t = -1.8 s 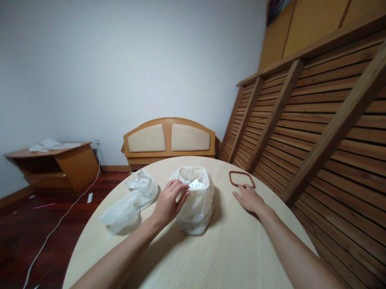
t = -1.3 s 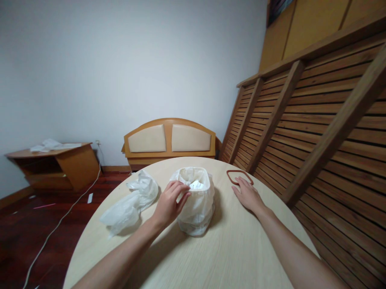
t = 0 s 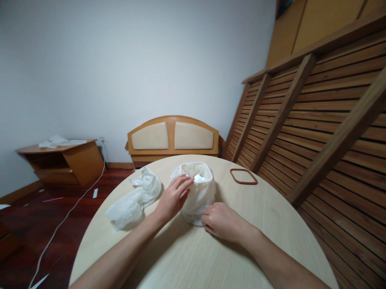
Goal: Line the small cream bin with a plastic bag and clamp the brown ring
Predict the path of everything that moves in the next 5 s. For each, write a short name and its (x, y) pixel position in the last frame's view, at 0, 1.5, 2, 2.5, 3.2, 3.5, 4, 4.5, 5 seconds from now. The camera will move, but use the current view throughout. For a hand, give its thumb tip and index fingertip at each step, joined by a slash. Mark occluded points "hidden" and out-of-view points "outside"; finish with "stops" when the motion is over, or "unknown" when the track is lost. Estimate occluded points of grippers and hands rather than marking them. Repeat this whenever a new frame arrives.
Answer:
white plastic bag: (197, 193) (200, 184) (202, 184) (200, 183) (201, 183) (201, 183) (203, 191) (204, 194) (203, 190)
small cream bin: hidden (198, 200) (198, 200) (198, 200) (198, 200) (198, 200) (199, 207) stops
left hand: (187, 189)/(196, 179) (189, 191)/(194, 189) (189, 193)/(189, 190) (175, 180)/(175, 179) (186, 188)/(189, 177) (187, 190)/(191, 184) (191, 198)/(196, 193) (183, 188)/(193, 184) (180, 181)/(180, 174)
right hand: (206, 224)/(207, 227) (216, 191)/(215, 193) (227, 183)/(225, 183) (228, 182)/(225, 181) (226, 182)/(224, 179) (225, 185)/(220, 185) (220, 191)/(218, 186) (215, 192)/(213, 192) (232, 183)/(230, 185)

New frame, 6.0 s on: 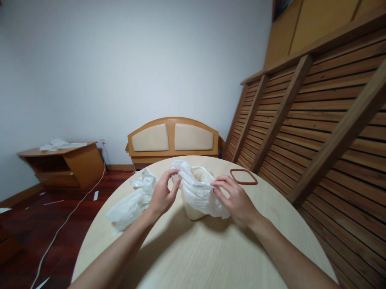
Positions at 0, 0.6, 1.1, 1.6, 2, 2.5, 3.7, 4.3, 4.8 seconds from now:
white plastic bag: (201, 194) (201, 200) (201, 198) (207, 212) (206, 216) (210, 228) (207, 195) (195, 181) (200, 179)
small cream bin: (195, 210) (191, 204) (192, 208) hidden hidden hidden (189, 177) (186, 169) (186, 165)
left hand: (178, 179)/(179, 172) (192, 201)/(196, 191) (192, 203)/(198, 199) (199, 215)/(200, 209) (196, 215)/(199, 210) (201, 228)/(202, 222) (190, 197)/(190, 192) (175, 181)/(179, 174) (193, 202)/(200, 191)
right hand: (215, 189)/(211, 186) (208, 198)/(202, 199) (210, 204)/(207, 199) (215, 201)/(205, 185) (213, 198)/(205, 195) (213, 195)/(196, 187) (221, 163)/(217, 164) (216, 175)/(212, 176) (205, 207)/(201, 208)

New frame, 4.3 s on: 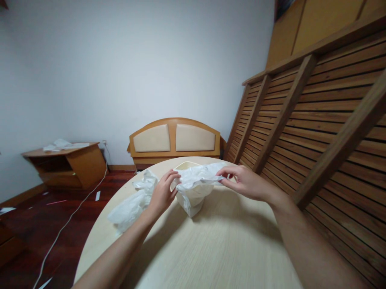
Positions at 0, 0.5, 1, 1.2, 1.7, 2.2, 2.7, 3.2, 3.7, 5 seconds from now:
white plastic bag: (197, 185) (203, 183) (198, 186) (198, 186) (198, 191) (204, 192) (197, 191) (196, 195) (200, 187) (203, 174)
left hand: (177, 185)/(181, 178) (196, 207)/(203, 197) (199, 217)/(200, 217) (191, 204)/(195, 204) (180, 186)/(186, 185) (176, 180)/(177, 179) (163, 172)/(163, 171) (161, 171)/(161, 171) (161, 170)/(160, 170) (160, 169)/(158, 167)
right hand: (219, 180)/(215, 180) (208, 213)/(204, 213) (224, 198)/(216, 197) (228, 193)/(223, 191) (234, 188)/(230, 188) (241, 184)/(241, 180) (239, 185)/(238, 184) (233, 214)/(226, 206) (245, 180)/(246, 181) (259, 174)/(261, 171)

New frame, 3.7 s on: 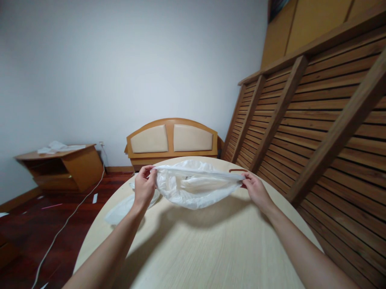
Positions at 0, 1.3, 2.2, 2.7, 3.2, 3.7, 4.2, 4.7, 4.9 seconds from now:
white plastic bag: (195, 185) (198, 172) (206, 181) (198, 188) (198, 181) (199, 183) (198, 183) (196, 188) (198, 191)
left hand: (157, 169)/(156, 169) (155, 168)/(154, 165) (166, 186)/(167, 181) (172, 186)/(172, 185) (168, 178)/(169, 176) (164, 175)/(164, 172) (164, 180)/(166, 176) (168, 189)/(172, 194) (179, 195)/(183, 199)
right hand: (239, 177)/(240, 178) (252, 171)/(254, 168) (251, 172)/(252, 170) (201, 218)/(202, 198) (220, 199)/(215, 189) (224, 195)/(219, 192) (218, 191)/(217, 183) (220, 201)/(218, 201) (215, 212)/(210, 213)

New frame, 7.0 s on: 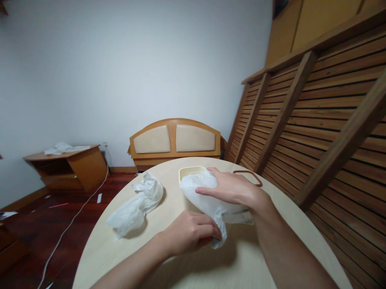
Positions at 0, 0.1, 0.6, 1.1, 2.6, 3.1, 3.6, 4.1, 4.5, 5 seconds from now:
white plastic bag: (209, 204) (209, 207) (212, 205) (205, 215) (223, 208) (227, 210) (224, 197) (219, 173) (229, 166) (239, 200)
small cream bin: (190, 178) (190, 178) (190, 178) (186, 190) (193, 190) (196, 193) (196, 199) (195, 202) (194, 194) (191, 176)
left hand: (214, 237)/(221, 242) (216, 238)/(223, 244) (192, 210)/(200, 205) (192, 199)/(176, 172) (195, 211)/(188, 180) (193, 205)/(191, 199) (192, 200)/(188, 193) (190, 196)/(187, 189) (190, 191)/(190, 186) (188, 176)/(188, 170)
right hand: (197, 194)/(206, 174) (200, 199)/(208, 177) (215, 190)/(206, 179) (190, 200)/(194, 175) (214, 196)/(207, 181) (218, 197)/(207, 186) (222, 176)/(211, 175) (232, 157)/(224, 150) (247, 148)/(240, 138) (235, 171)/(221, 170)

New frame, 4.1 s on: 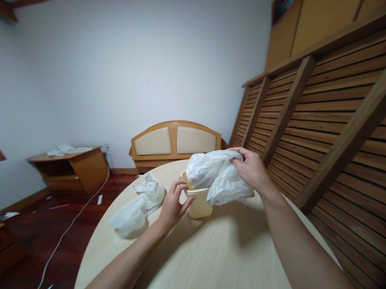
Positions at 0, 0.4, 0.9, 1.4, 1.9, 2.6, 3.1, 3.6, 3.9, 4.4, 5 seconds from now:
white plastic bag: (220, 174) (230, 167) (239, 200) (223, 203) (206, 195) (201, 207) (201, 192) (209, 211) (199, 221) (207, 219) (207, 211)
small cream bin: (198, 200) (197, 192) (194, 176) (194, 169) stops
left hand: (192, 196)/(190, 189) (192, 191)/(192, 186) (190, 177)/(190, 172) (216, 204)/(208, 171) (188, 196)/(197, 187) (193, 182)/(196, 189) (195, 177)/(201, 176) (205, 218)/(200, 187) (202, 221)/(206, 194) (203, 234)/(206, 196) (206, 225)/(200, 193)
right hand: (232, 158)/(224, 152) (246, 150)/(239, 140) (235, 171)/(222, 171) (218, 182)/(201, 181) (225, 181)/(212, 175) (202, 197)/(209, 188) (224, 171)/(218, 170) (215, 184)/(212, 182) (207, 227)/(194, 195) (219, 205)/(212, 204) (232, 193)/(223, 188)

